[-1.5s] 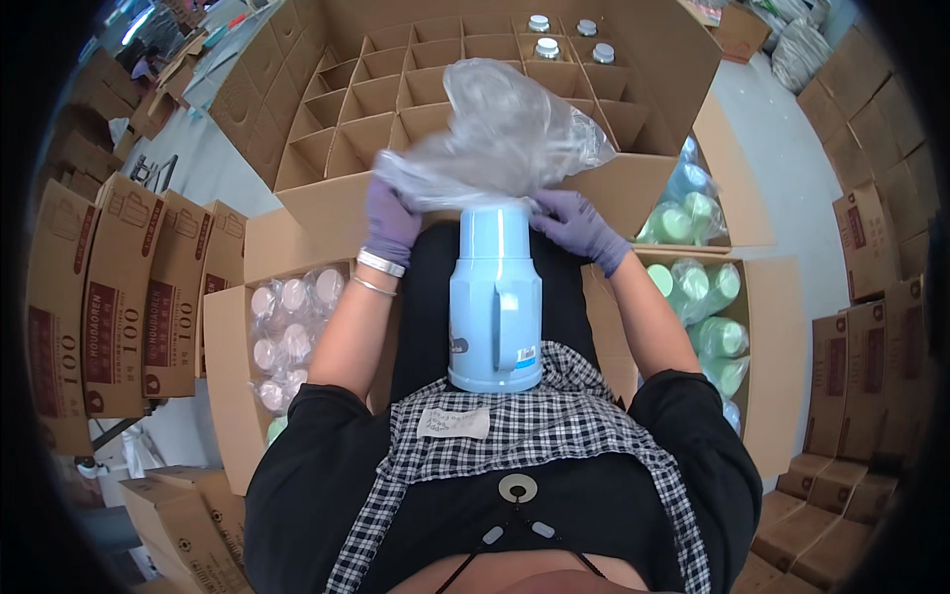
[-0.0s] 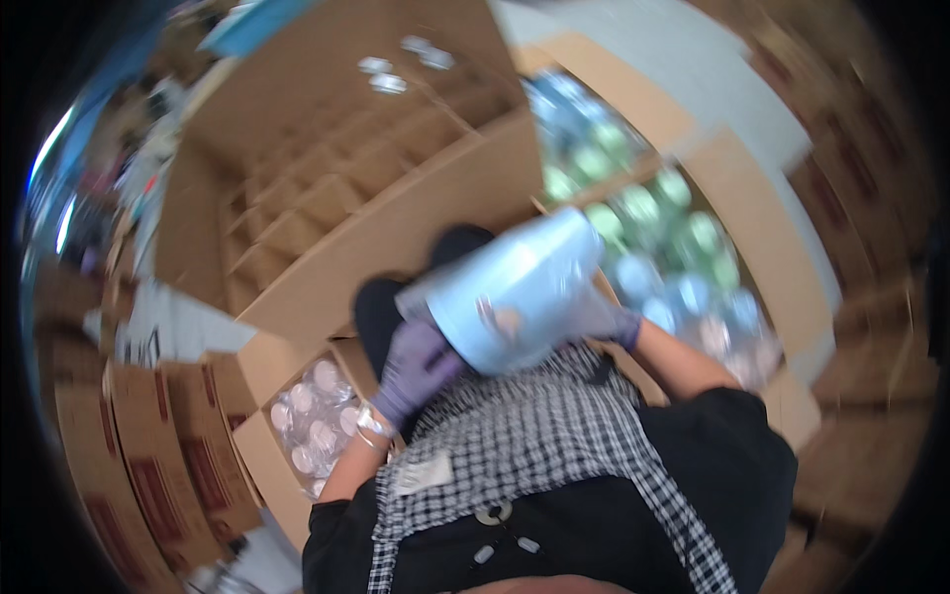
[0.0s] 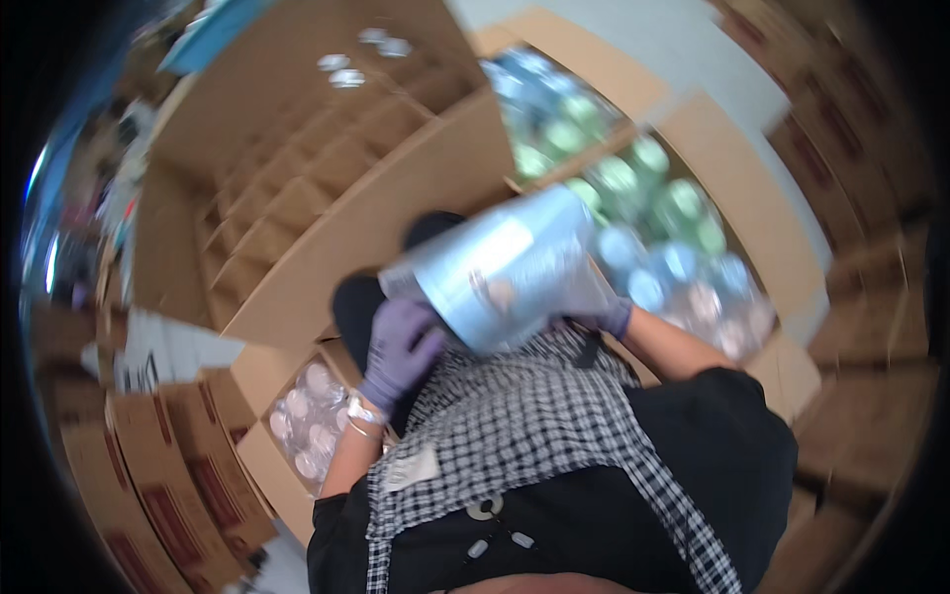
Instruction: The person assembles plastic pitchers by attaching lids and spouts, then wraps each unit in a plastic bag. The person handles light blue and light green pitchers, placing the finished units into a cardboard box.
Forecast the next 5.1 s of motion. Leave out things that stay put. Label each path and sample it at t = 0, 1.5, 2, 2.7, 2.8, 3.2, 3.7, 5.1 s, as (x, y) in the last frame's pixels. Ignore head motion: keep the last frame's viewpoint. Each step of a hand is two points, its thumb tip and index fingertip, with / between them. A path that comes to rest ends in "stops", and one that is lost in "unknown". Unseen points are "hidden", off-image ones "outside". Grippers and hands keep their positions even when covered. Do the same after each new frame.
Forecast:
light green pitcher body: hidden (589, 211) (563, 176) (280, 337) (273, 336) (316, 308) (329, 286) (575, 144)
light green cup lid: hidden (586, 203) (680, 146) (317, 124) (335, 117) stops
light green base ring: hidden hidden (494, 201) (237, 376) (234, 379) (285, 329) (282, 332) (249, 244)
glass liner with white stopper: (346, 77) (346, 77) (346, 77) (346, 77) (346, 77) (346, 77) (346, 77) (322, 59)
left hand: (442, 341)/(436, 316) (407, 327)/(398, 297) (462, 282)/(447, 225) (241, 414)/(248, 373) (246, 416)/(251, 374) (264, 347)/(295, 318) (318, 361)/(279, 335) (311, 39)/(290, 26)
right hand: (537, 304)/(530, 295) (572, 218)/(592, 182) (701, 154)/(665, 111) (299, 149)/(279, 105) (302, 198)/(284, 152) (414, 302)/(357, 299) (405, 205)/(404, 253) (666, 192)/(636, 164)

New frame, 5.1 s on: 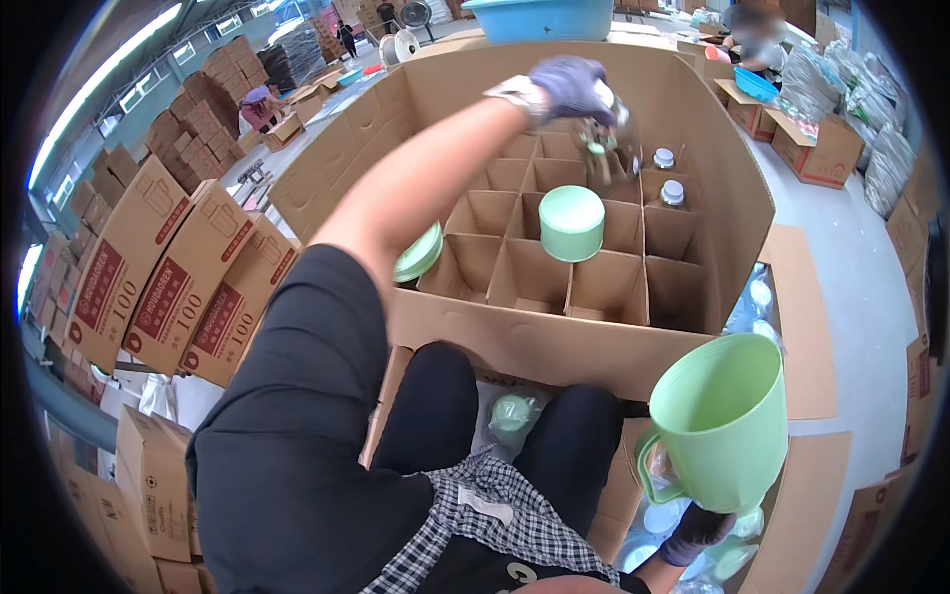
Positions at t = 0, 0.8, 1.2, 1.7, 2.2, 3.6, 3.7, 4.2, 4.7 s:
light green pitcher body: (720, 423) (483, 454) (435, 393) (386, 418) (380, 422) (503, 392) (527, 384) (480, 382) (442, 402)
light green base ring: (417, 251) (417, 251) (417, 251) (417, 251) (417, 251) (417, 251) (417, 251) (388, 341) (349, 374)
glass liner with white stopper: (604, 146) (415, 463) (424, 442) (438, 410) (441, 392) hidden hidden hidden hidden
left hand: (609, 122)/(599, 86) (396, 462)/(401, 407) (379, 388)/(406, 359) (423, 447)/(425, 384) (415, 427)/(436, 387) (434, 303)/(411, 245) (446, 268)/(420, 189) (372, 355)/(439, 277) (319, 398)/(387, 296)
right hand: (731, 525)/(738, 485) (540, 440)/(553, 394) (478, 420)/(515, 371) (366, 454)/(392, 365) (366, 443)/(387, 374) (591, 410)/(588, 372) (616, 408)/(609, 372) (590, 445)/(629, 373) (569, 472)/(609, 388)

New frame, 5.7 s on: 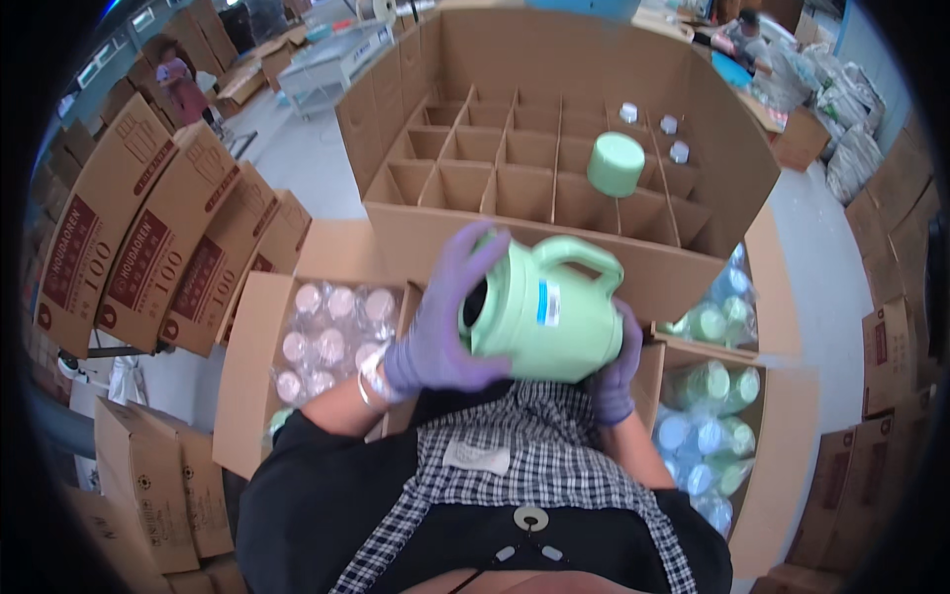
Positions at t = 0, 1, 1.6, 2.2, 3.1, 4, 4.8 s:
light green pitcher body: (557, 315) (515, 338) (430, 281) (453, 276) (485, 271) (540, 391) (545, 384)
light green cup lid: (615, 163) (615, 163) (615, 163) (529, 259) (571, 292) (609, 404) (608, 359)
light green base ring: (493, 300) (445, 338) (373, 283) (389, 277) (392, 244) (496, 392) (501, 399)
clear plastic bag: hidden hidden hidden hidden (744, 395) (718, 396) (598, 176)
left hand: (509, 357)/(495, 231) (453, 335)/(466, 328) (374, 286)/(410, 270) (381, 277)/(415, 265) (417, 307)/(424, 261) (571, 344)/(569, 337) (578, 282)/(547, 221)
right hand: (613, 321)/(605, 296) (610, 323)/(597, 305) (550, 231)/(544, 190) (541, 291)/(550, 230) (608, 338)/(613, 310) (739, 386)/(740, 382) (722, 18)/outside

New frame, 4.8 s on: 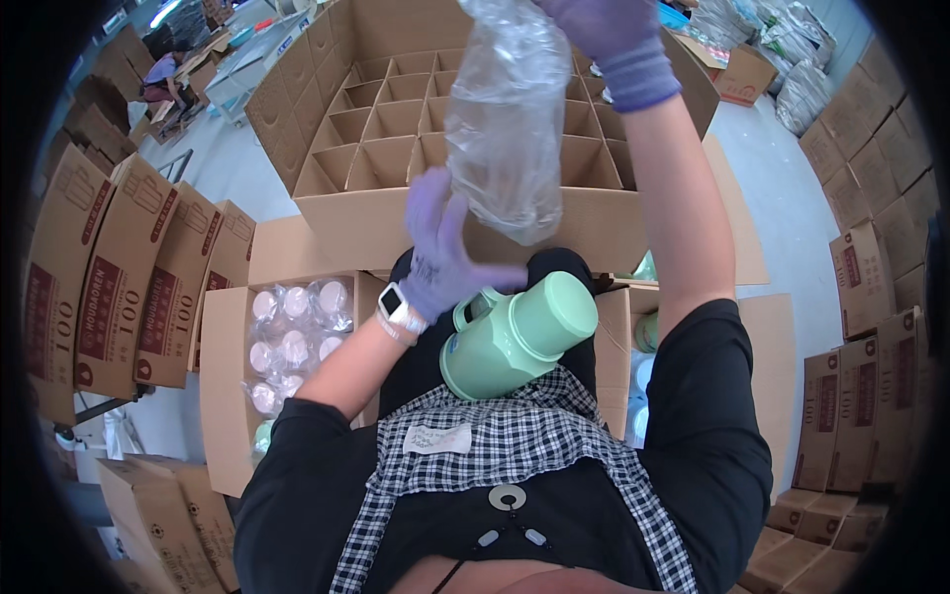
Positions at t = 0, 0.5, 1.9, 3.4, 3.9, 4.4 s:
light green pitcher body: (497, 349) (497, 349) (556, 333) (642, 320) (643, 318) (644, 325)
light green cup lid: (555, 312) (555, 312) (590, 283) (711, 337) (659, 297) (647, 320)
light green base ring: (457, 373) (457, 373) (523, 381) hidden hidden hidden
clear plastic bag: (508, 122) (526, 141) (557, 297) (633, 308) (647, 315) (646, 323)
left hand: (512, 237)/(465, 179) (529, 172)/(531, 196) (516, 334)/(518, 310) (537, 242)/(542, 233) (422, 238)/(436, 234) (332, 239)/(344, 229)
right hand: outside (557, 214)/(584, 175) (544, 413)/(544, 381) (632, 363)/(638, 362) (654, 336)/(658, 334) (678, 325)/(697, 314)

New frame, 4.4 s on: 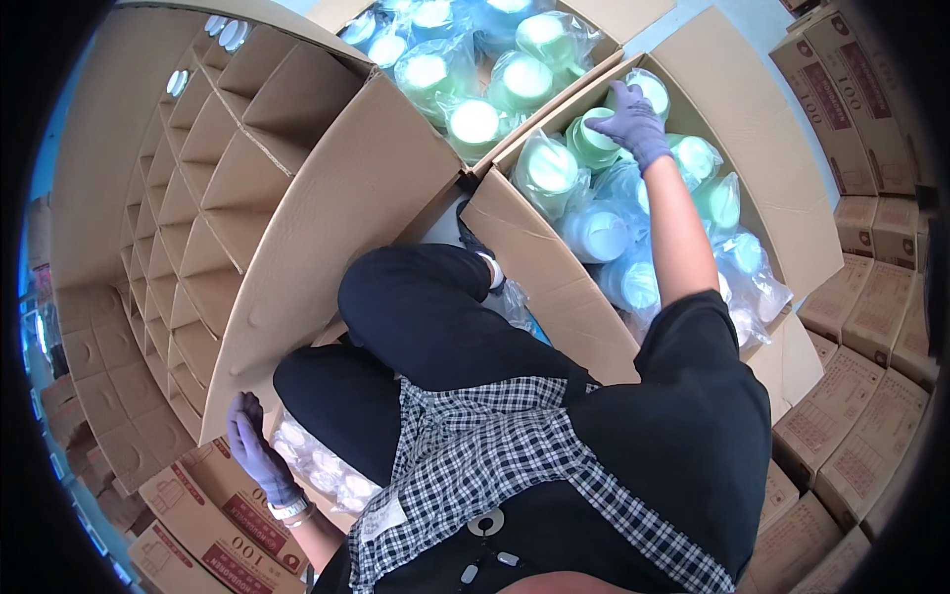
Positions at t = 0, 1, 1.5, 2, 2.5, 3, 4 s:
light green pitcher body: (591, 146) (595, 146) (542, 206) (291, 396) (263, 401) (296, 385) (479, 242)
light green cup lid: (598, 129) (602, 115) (735, 324) (212, 178) (211, 203) stops
light green base ring: hidden hidden (449, 171) (231, 427) (242, 447) (267, 406) (196, 314)
left hand: (242, 411)/(243, 389) (284, 405)/(285, 383) (406, 317)/(373, 237) (247, 467)/(245, 426) (277, 466)/(249, 447) (266, 427)/(266, 393) (212, 200)/(180, 194)
right hand: (593, 140)/(606, 110) (634, 95)/(599, 98) (771, 291)/(711, 261) (212, 199)/(189, 143) (295, 303)/(312, 343) (358, 378)/(301, 383) (553, 198)/(519, 168)

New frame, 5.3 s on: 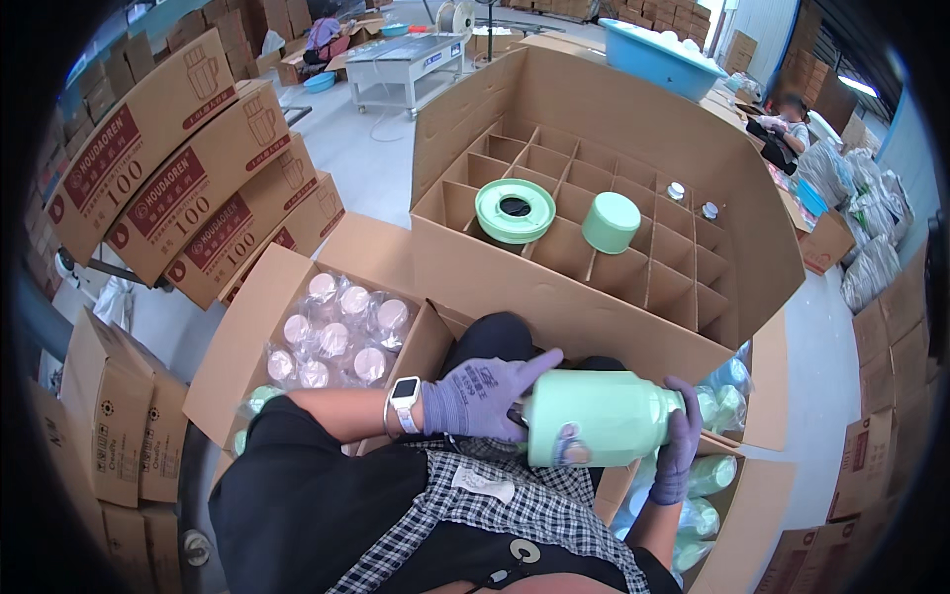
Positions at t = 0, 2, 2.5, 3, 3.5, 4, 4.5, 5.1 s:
light green pitcher body: (601, 419) (492, 385) (462, 322) (462, 299) (503, 290) (522, 320) (519, 314) (518, 312)
light green cup lid: (610, 223) (610, 223) (610, 223) (544, 306) (580, 357) (586, 380) (580, 376) (584, 369)
glass liner with white stopper: (520, 411) (532, 398) (481, 311) hidden hidden hidden hidden hidden
left hand: (524, 431)/(552, 353) (499, 404)/(511, 349) (405, 321)/(442, 317) (406, 304)/(424, 294) (450, 308)/(458, 282) (467, 319)/(475, 301) (468, 315)/(475, 295) (478, 310)/(481, 297)
right hand: (679, 411)/(671, 384) (510, 430)/(562, 345) (503, 339)/(515, 263) (546, 340)/(543, 274) (579, 402)/(619, 331) (563, 409)/(625, 358) (604, 380)/(563, 382) (563, 407)/(628, 354)

